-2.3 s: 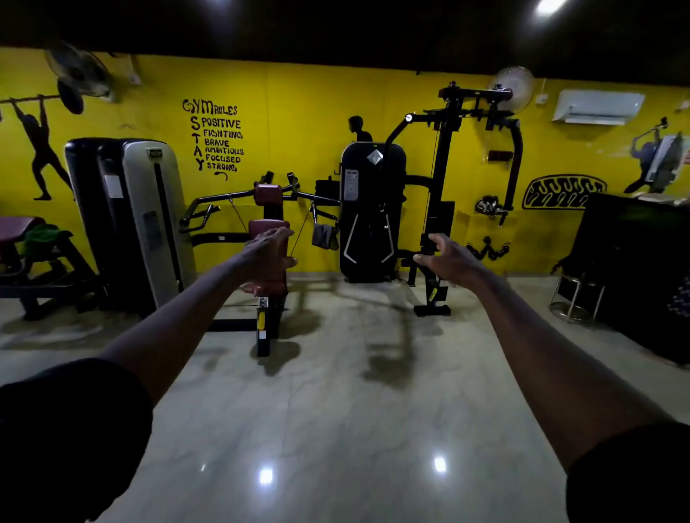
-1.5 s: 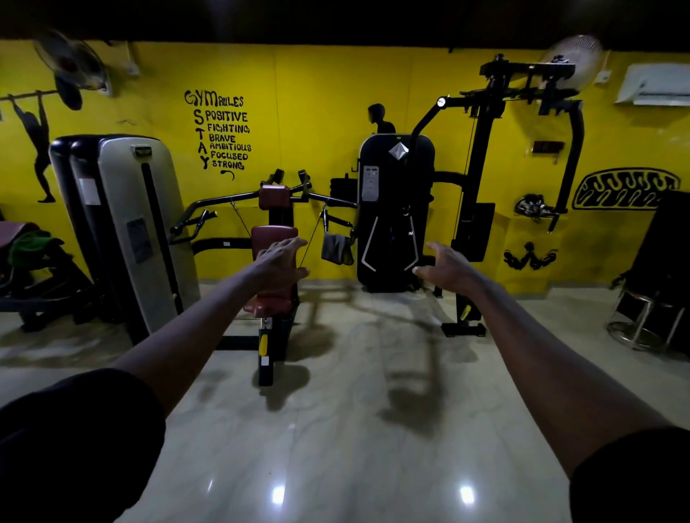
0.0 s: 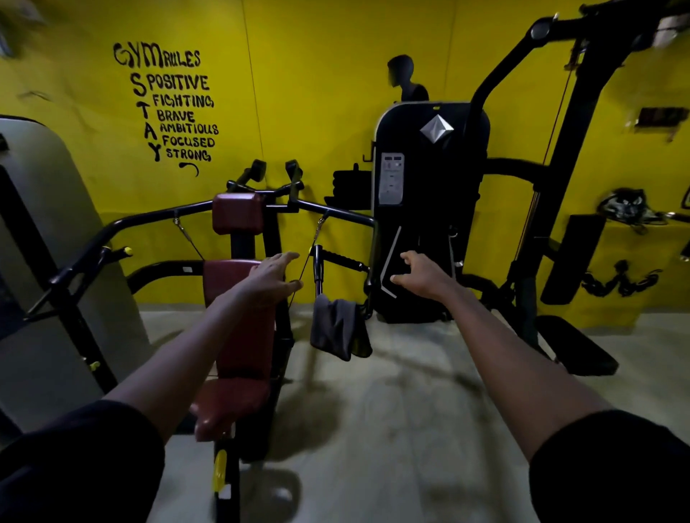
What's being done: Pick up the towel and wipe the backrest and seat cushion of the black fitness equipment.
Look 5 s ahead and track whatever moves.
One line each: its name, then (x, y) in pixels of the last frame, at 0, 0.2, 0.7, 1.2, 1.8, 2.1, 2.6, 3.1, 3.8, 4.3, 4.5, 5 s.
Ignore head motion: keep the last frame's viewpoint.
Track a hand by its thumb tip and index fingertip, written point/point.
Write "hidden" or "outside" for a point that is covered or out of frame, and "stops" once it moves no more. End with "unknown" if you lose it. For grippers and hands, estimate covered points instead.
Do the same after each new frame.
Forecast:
dark grey towel: (340, 327) (340, 327) (337, 326) (379, 307) (506, 288) (557, 278) (589, 247) (601, 216) (603, 224) (602, 231) (606, 230) (616, 226)
left hand: (301, 282)/(298, 250) (299, 264)/(296, 237) (306, 253)/(304, 233) (349, 243)/(347, 225) (453, 235)/(450, 220) (499, 238)/(494, 223) (544, 222)/(540, 212) (576, 226)/(568, 249) (568, 220)/(572, 221) (571, 212)/(567, 211) (575, 211)/(578, 208) (578, 212)/(582, 209)
right hand: (390, 279)/(403, 254) (374, 276)/(385, 257) (343, 318)/(352, 320) (403, 286)/(407, 281) (507, 242)/(503, 241) (568, 233)/(565, 229) (610, 205)/(609, 199) (616, 182)/(614, 177) (643, 200)/(652, 201) (658, 221)/(658, 226) (672, 223)/(670, 221) (673, 217)/(685, 219)

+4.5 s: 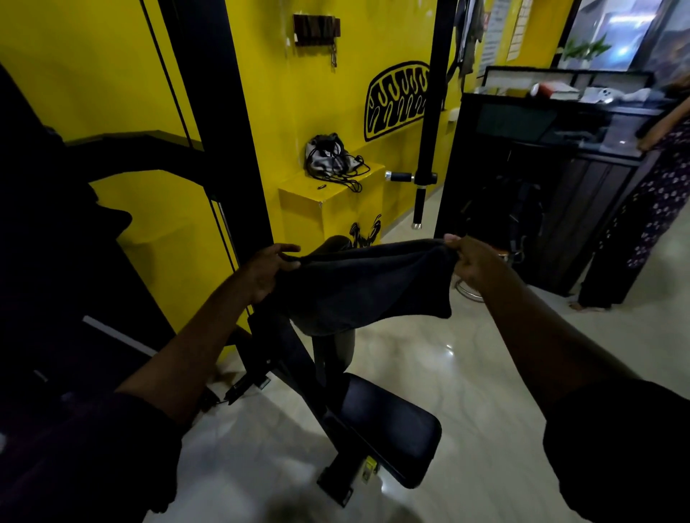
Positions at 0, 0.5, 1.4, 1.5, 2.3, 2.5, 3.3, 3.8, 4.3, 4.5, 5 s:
dark grey towel: (364, 285) (377, 276) (388, 280) (392, 282) (387, 287) (380, 274) (352, 306) (338, 255) (358, 280) (354, 272) (349, 244)
left hand: (299, 266)/(300, 251) (307, 272)/(309, 257) (388, 227)/(387, 245) (391, 239)/(391, 243) (366, 291)/(370, 277) (353, 252)/(361, 257) (336, 264)/(333, 256) (310, 259)/(313, 256) (314, 261)/(310, 252) (319, 263)/(309, 253) (304, 268)/(300, 260)
right hand: (446, 244)/(440, 238) (449, 236)/(457, 228) (391, 225)/(386, 241) (393, 239)/(381, 241) (395, 266)/(403, 247) (394, 279)/(395, 251) (359, 307)/(370, 290) (322, 263)/(345, 239) (348, 276)/(359, 269) (345, 274)/(357, 263) (342, 245)/(341, 236)

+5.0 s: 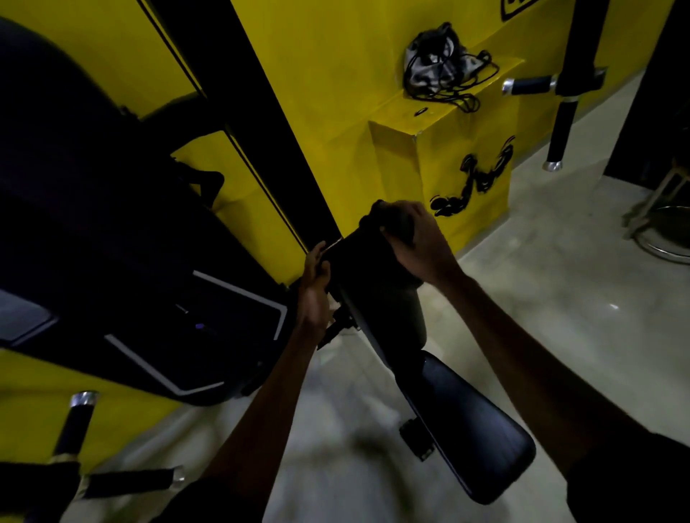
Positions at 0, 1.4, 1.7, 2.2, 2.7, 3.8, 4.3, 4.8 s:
dark grey towel: (395, 229) (388, 298) (393, 258) (416, 283) (415, 298) (423, 348) (410, 366) (399, 381)
left hand: (330, 262)/(332, 247) (322, 262)/(342, 258) (358, 286)/(339, 255) (358, 291)/(327, 271) (371, 320)/(341, 307) (376, 323)/(341, 314) unknown
right hand: (380, 232)/(386, 215) (377, 297)/(396, 273) (384, 262)/(401, 234) (411, 271)/(408, 258) (415, 296)/(416, 277) (431, 331)/(430, 329) unknown

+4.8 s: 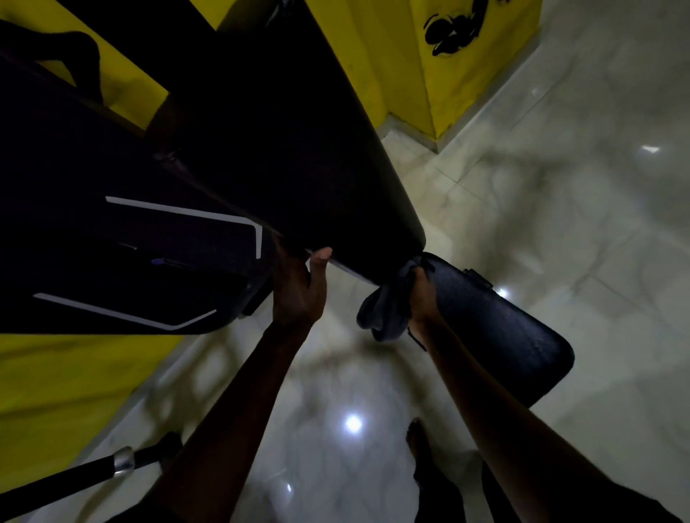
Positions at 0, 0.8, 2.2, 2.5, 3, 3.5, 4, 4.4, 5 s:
dark grey towel: (391, 302) (328, 252) (274, 176) (347, 176) (399, 235) (391, 279) (387, 289) (455, 296) (464, 299)
left hand: (325, 239)/(283, 223) (227, 205)/(171, 142) (182, 194)/(171, 126) (230, 214)/(206, 164) (290, 231)/(296, 226) (343, 255)/(321, 234) (336, 262)/(324, 245) (357, 293)/(338, 279) (468, 368)/(426, 340)
right hand: (409, 268)/(400, 274) (302, 259)/(332, 228) (238, 192)/(278, 135) (321, 179)/(355, 131) (388, 234)/(408, 208) (375, 287)/(390, 254) (358, 293)/(385, 274) (441, 284)/(456, 269) (446, 308)/(447, 275)

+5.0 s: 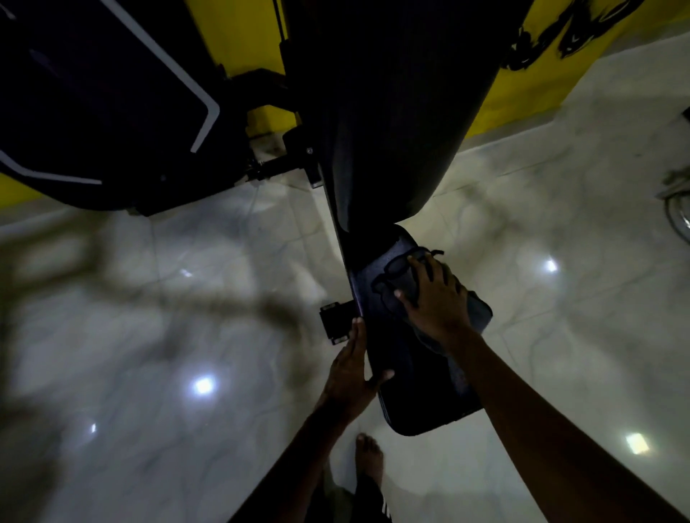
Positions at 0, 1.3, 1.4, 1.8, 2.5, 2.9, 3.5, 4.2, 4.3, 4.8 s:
dark grey towel: (420, 293) (395, 292) (388, 286) (368, 302) (396, 279) (408, 290) (418, 283) (434, 291) (442, 302) (449, 305)
left hand: (394, 365)/(361, 318) (385, 377)/(365, 348) (386, 376)/(364, 347) (388, 391)/(373, 369) (386, 391)/(372, 365) (388, 362)/(370, 333) (374, 348)/(373, 330) (377, 325)/(364, 298) (379, 326)/(363, 300) (384, 309)/(362, 285)
right hand: (398, 293)/(414, 261) (368, 312)/(353, 282) (360, 310)/(348, 283) (365, 331)/(352, 308) (374, 282)/(381, 255) (380, 285)/(381, 256) (385, 273)/(389, 247) (406, 271)/(414, 244) (422, 285)/(433, 262) (435, 288)/(441, 270)

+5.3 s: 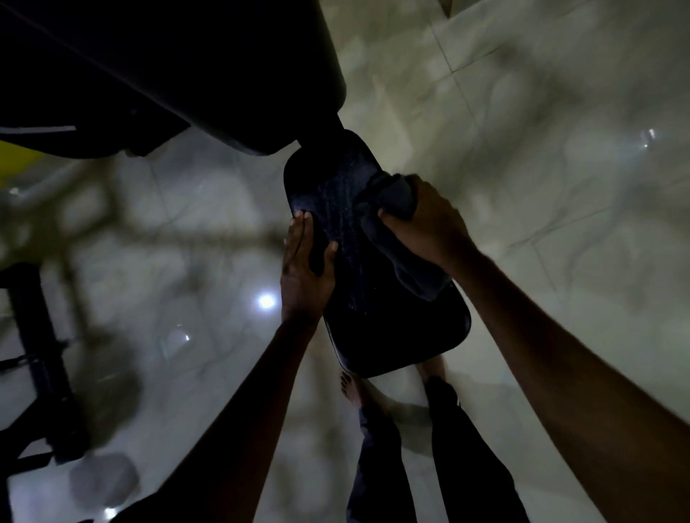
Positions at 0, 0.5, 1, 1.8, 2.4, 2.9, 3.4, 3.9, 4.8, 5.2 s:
dark grey towel: (401, 232) (423, 257) (415, 249) (385, 292) (330, 298) (383, 351) (380, 363) (414, 345) (440, 335) (446, 333)
left hand: (332, 244)/(305, 217) (332, 244)/(304, 215) (342, 317)/(322, 291) (348, 376)/(345, 351) (345, 399)/(332, 378) (281, 384)/(333, 354) (269, 369)/(322, 341) (275, 370)/(327, 341) (335, 350)/(337, 334) (334, 333)/(327, 314)
right hand: (387, 218)/(402, 194) (390, 237)/(411, 215) (375, 244)/(392, 196) (339, 307)/(325, 263) (305, 312)/(307, 281) (363, 371)/(338, 336) (376, 382)/(355, 366) (416, 366)/(376, 367) (423, 368)/(393, 327) (415, 347)/(403, 298)

